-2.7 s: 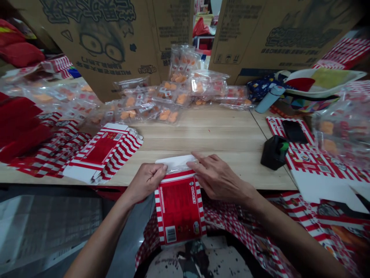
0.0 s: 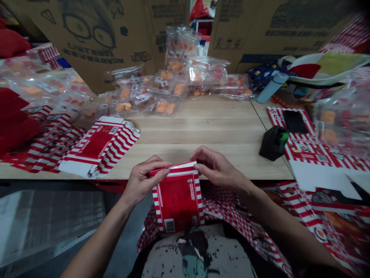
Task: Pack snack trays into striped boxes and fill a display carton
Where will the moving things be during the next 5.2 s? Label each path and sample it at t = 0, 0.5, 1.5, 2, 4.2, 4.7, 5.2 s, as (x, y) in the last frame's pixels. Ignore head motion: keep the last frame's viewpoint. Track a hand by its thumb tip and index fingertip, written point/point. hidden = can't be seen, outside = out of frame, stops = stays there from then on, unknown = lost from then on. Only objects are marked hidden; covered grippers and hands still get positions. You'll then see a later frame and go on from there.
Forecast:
red and white striped box: (177, 198) (186, 200) (244, 128) (252, 142) hidden outside outside
left hand: (169, 173)/(173, 168) (177, 167)/(177, 160) (206, 134)/(214, 128) (216, 139)/(222, 133) outside (7, 100)/(6, 100) (94, 151)/(68, 141)
right hand: (195, 168)/(192, 167) (197, 166)/(198, 164) (285, 144)/(284, 142) (283, 145)/(285, 148) unknown

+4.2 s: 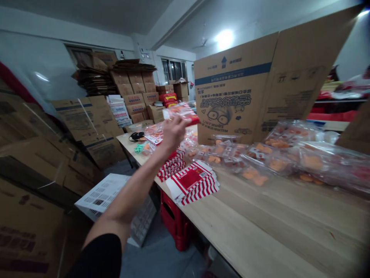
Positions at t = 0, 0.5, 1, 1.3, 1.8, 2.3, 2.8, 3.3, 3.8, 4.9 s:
red and white striped box: (181, 115) (166, 133) (178, 130) stops
red and white striped box: (188, 179) (188, 179) (191, 173) (236, 197) (286, 235) (303, 235) (297, 240) outside outside outside
left hand: (182, 126)/(187, 121) (183, 141)/(181, 140) (190, 178)/(182, 163) (220, 186)/(220, 178) (267, 217)/(270, 217) (288, 219)/(288, 228) (267, 231)/(266, 240) (264, 222)/(263, 220) (261, 231)/(259, 229) (262, 233)/(265, 231)

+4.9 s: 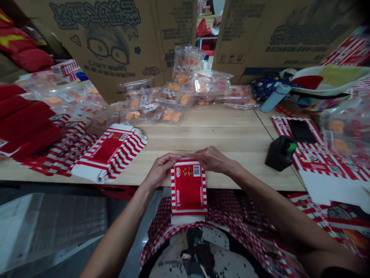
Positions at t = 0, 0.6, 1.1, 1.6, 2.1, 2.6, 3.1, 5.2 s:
red and white striped box: (188, 189) (188, 189) (188, 193) (187, 194) (185, 136) (185, 132) (186, 130) (222, 145)
clear wrapped snack tray: hidden hidden hidden hidden hidden hidden (193, 108) (251, 143)
left hand: (177, 162)/(179, 159) (175, 155)/(180, 155) (179, 162)/(180, 163) (178, 174)/(179, 170) (182, 134)/(189, 128) (181, 142)/(188, 131) (180, 137)/(184, 134) (215, 147)/(219, 143)
right hand: (194, 163)/(185, 162) (195, 162)/(199, 161) (198, 168)/(199, 172) (197, 172)/(193, 172) (214, 123)/(207, 121) (161, 112)/(153, 97) (202, 134)/(193, 125) (290, 164)/(287, 167)

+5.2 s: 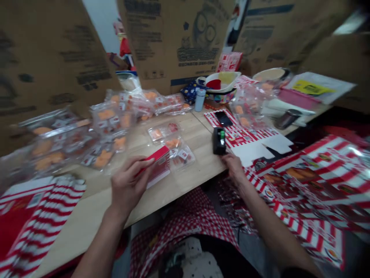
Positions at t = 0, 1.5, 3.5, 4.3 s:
red and white striped box: (156, 164) (123, 174) hidden (135, 240)
clear wrapped snack tray: (180, 152) (174, 150) (153, 172) (145, 170)
left hand: (151, 169)/(153, 164) (88, 186)/(86, 182) unknown
right hand: (222, 151)/(221, 154) (181, 158)/(181, 144) (161, 153)/(162, 151) (158, 146)/(146, 138)

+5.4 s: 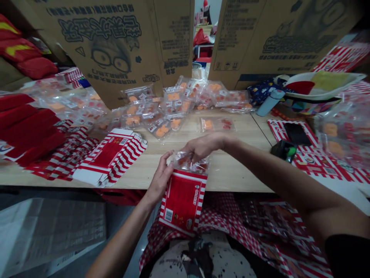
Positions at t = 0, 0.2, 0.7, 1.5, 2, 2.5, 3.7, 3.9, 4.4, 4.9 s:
red and white striped box: (183, 201) (180, 193) (181, 150) (185, 149) (189, 148) (190, 149) (190, 154) stops
clear wrapped snack tray: (190, 163) (183, 153) (178, 137) hidden hidden hidden hidden hidden hidden hidden
left hand: (173, 164)/(173, 154) (166, 154)/(167, 148) unknown
right hand: (195, 163)/(186, 162) (187, 147)/(180, 143) (188, 140)/(182, 142) (202, 148)/(198, 147) (208, 141)/(203, 134) (209, 146)/(205, 135) (206, 146)/(193, 141) (202, 150)/(192, 144) (199, 148)/(195, 152) (198, 155)/(193, 153)

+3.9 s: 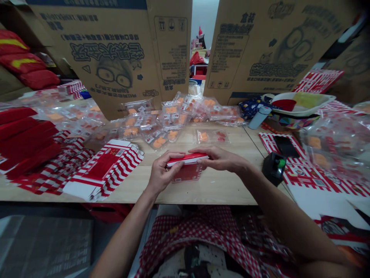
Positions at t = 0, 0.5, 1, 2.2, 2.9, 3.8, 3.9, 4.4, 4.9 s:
red and white striped box: (187, 167) (185, 168) (186, 168) (180, 162) (180, 162) (179, 166) (183, 165) (216, 165) (217, 165)
left hand: (182, 163)/(182, 157) (186, 165)/(184, 158) (186, 170)/(181, 155) (181, 163)/(182, 150) (174, 153)/(172, 150) (173, 158)/(170, 158) (177, 159)/(175, 159) (215, 154)/(213, 153) unknown
right hand: (198, 163)/(189, 157) (195, 161)/(191, 165) (194, 168)/(189, 166) (194, 162)/(187, 159) (192, 149)/(185, 150) (201, 159)/(192, 159) (200, 157)/(193, 158) (277, 169)/(276, 167) (283, 173)/(284, 176)

